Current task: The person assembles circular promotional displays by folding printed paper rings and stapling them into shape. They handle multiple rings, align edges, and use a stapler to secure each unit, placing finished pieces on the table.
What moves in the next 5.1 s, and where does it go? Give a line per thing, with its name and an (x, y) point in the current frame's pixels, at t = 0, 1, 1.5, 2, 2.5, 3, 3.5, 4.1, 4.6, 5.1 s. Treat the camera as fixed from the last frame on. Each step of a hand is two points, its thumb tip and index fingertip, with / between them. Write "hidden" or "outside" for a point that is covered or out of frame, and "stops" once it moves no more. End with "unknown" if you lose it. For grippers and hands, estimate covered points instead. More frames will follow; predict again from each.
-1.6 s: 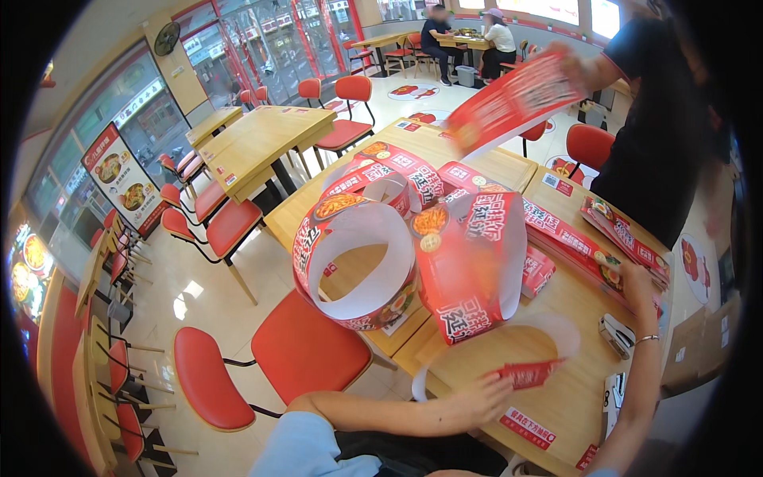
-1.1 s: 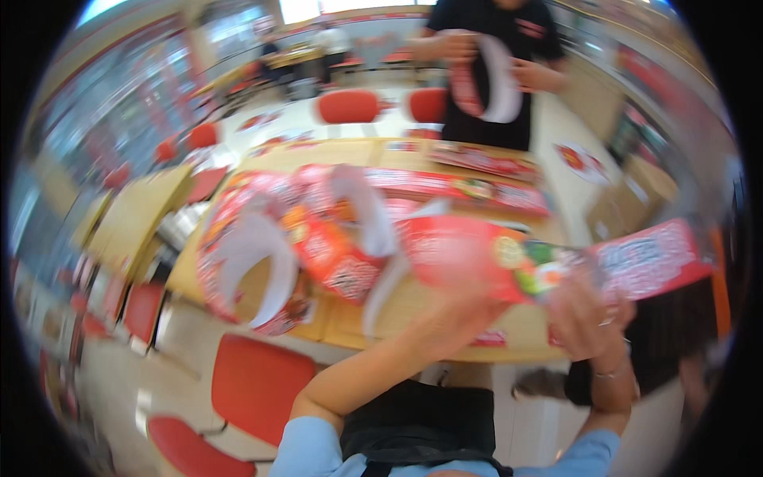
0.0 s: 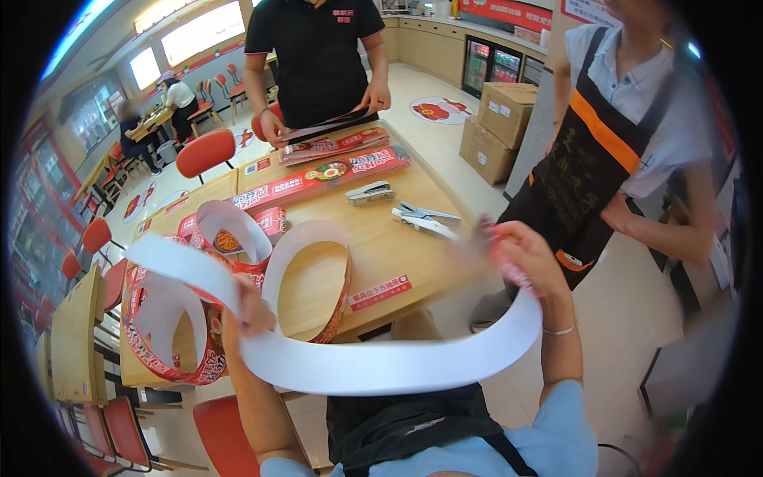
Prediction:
red printed paper ring: (381, 367) (421, 334) (421, 303) (417, 306) (417, 302) (415, 301) (414, 304) (386, 312) (400, 309) (398, 314)
white plier stapler: (426, 219) (426, 219) (426, 219) (426, 219) (426, 219) (426, 219) (426, 219) (444, 207) (470, 316) (461, 322)
left hand: (236, 289)/(251, 286) (425, 343)/(423, 313) (429, 323)/(426, 302) (406, 299)/(406, 274) (410, 299)/(407, 271) (407, 297)/(406, 272) (406, 296)/(407, 283) (381, 294)/(383, 286) (398, 299)/(397, 283) (398, 312)/(395, 297)
right hand: (505, 247)/(497, 235) (417, 308)/(417, 292) (436, 313)/(446, 297) (429, 298)/(440, 296) (431, 294)/(442, 293) (430, 292)/(440, 282) (427, 286)/(423, 277) (447, 240)/(452, 226) (483, 324)/(475, 291) (478, 327)/(467, 295)

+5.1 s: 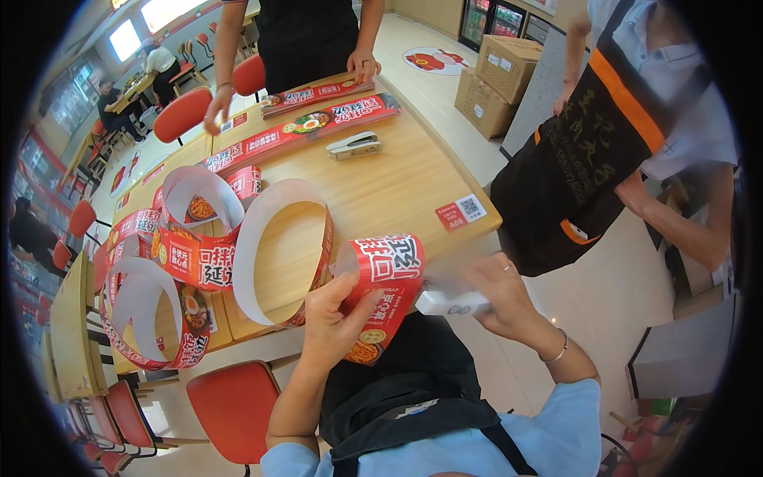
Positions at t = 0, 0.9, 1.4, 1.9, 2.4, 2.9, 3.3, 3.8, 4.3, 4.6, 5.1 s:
red printed paper ring: (379, 296) (392, 306) (393, 303) (390, 302) (387, 294) (373, 295) (361, 303) (343, 308) (129, 102) (133, 177) (145, 227)
white plier stapler: (453, 302) (440, 308) (438, 306) (434, 300) (428, 284) (418, 266) (398, 268) (446, 237) (406, 179) stops
left hand: (379, 293)/(375, 276) (393, 298)/(395, 278) (395, 298)/(396, 277) (389, 293)/(390, 273) (384, 283)/(385, 264) (372, 279)/(371, 263) (348, 278)/(346, 260) (333, 282)/(339, 263) (118, 148)/(121, 128) (118, 233)/(121, 227) (131, 300)/(105, 263)
right hand: (471, 305)/(461, 270) (461, 312)/(453, 271) (458, 310)/(455, 280) (451, 302)/(455, 278) (444, 289)/(446, 266) (429, 275)/(436, 258) (411, 281)/(406, 250) (457, 246)/(458, 219) (415, 197)/(423, 169) (411, 198)/(416, 169) (416, 192)/(417, 164)

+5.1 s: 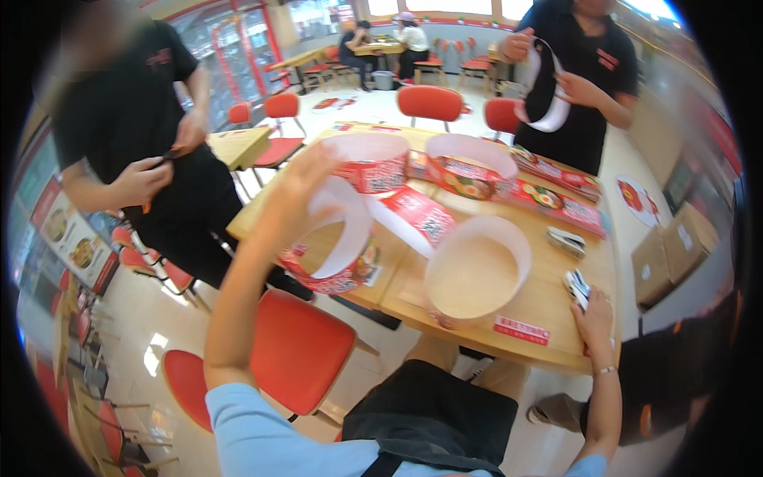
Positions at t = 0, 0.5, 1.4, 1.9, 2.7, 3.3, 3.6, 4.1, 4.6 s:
red printed paper ring: (477, 272) (477, 272) (456, 255) (448, 249) (460, 284) (443, 226) (426, 236) stops
red printed paper ring: (327, 236) (320, 226) (313, 216) (310, 211) stops
left hand: (339, 207)/(347, 162) (340, 287)/(364, 270) (328, 265)/(343, 251) (321, 268)/(334, 254) (421, 343)/(434, 322) (380, 267)/(375, 262) (384, 267)/(385, 235) (427, 253)/(428, 221) (431, 267)/(425, 237)
right hand: (577, 308)/(593, 287) (531, 330)/(543, 295) (441, 282)/(441, 281) (411, 269)/(411, 260) (531, 293)/(526, 273) (530, 246)/(525, 240) (513, 217)/(506, 205) (500, 207)/(502, 185) (501, 214)/(499, 201)

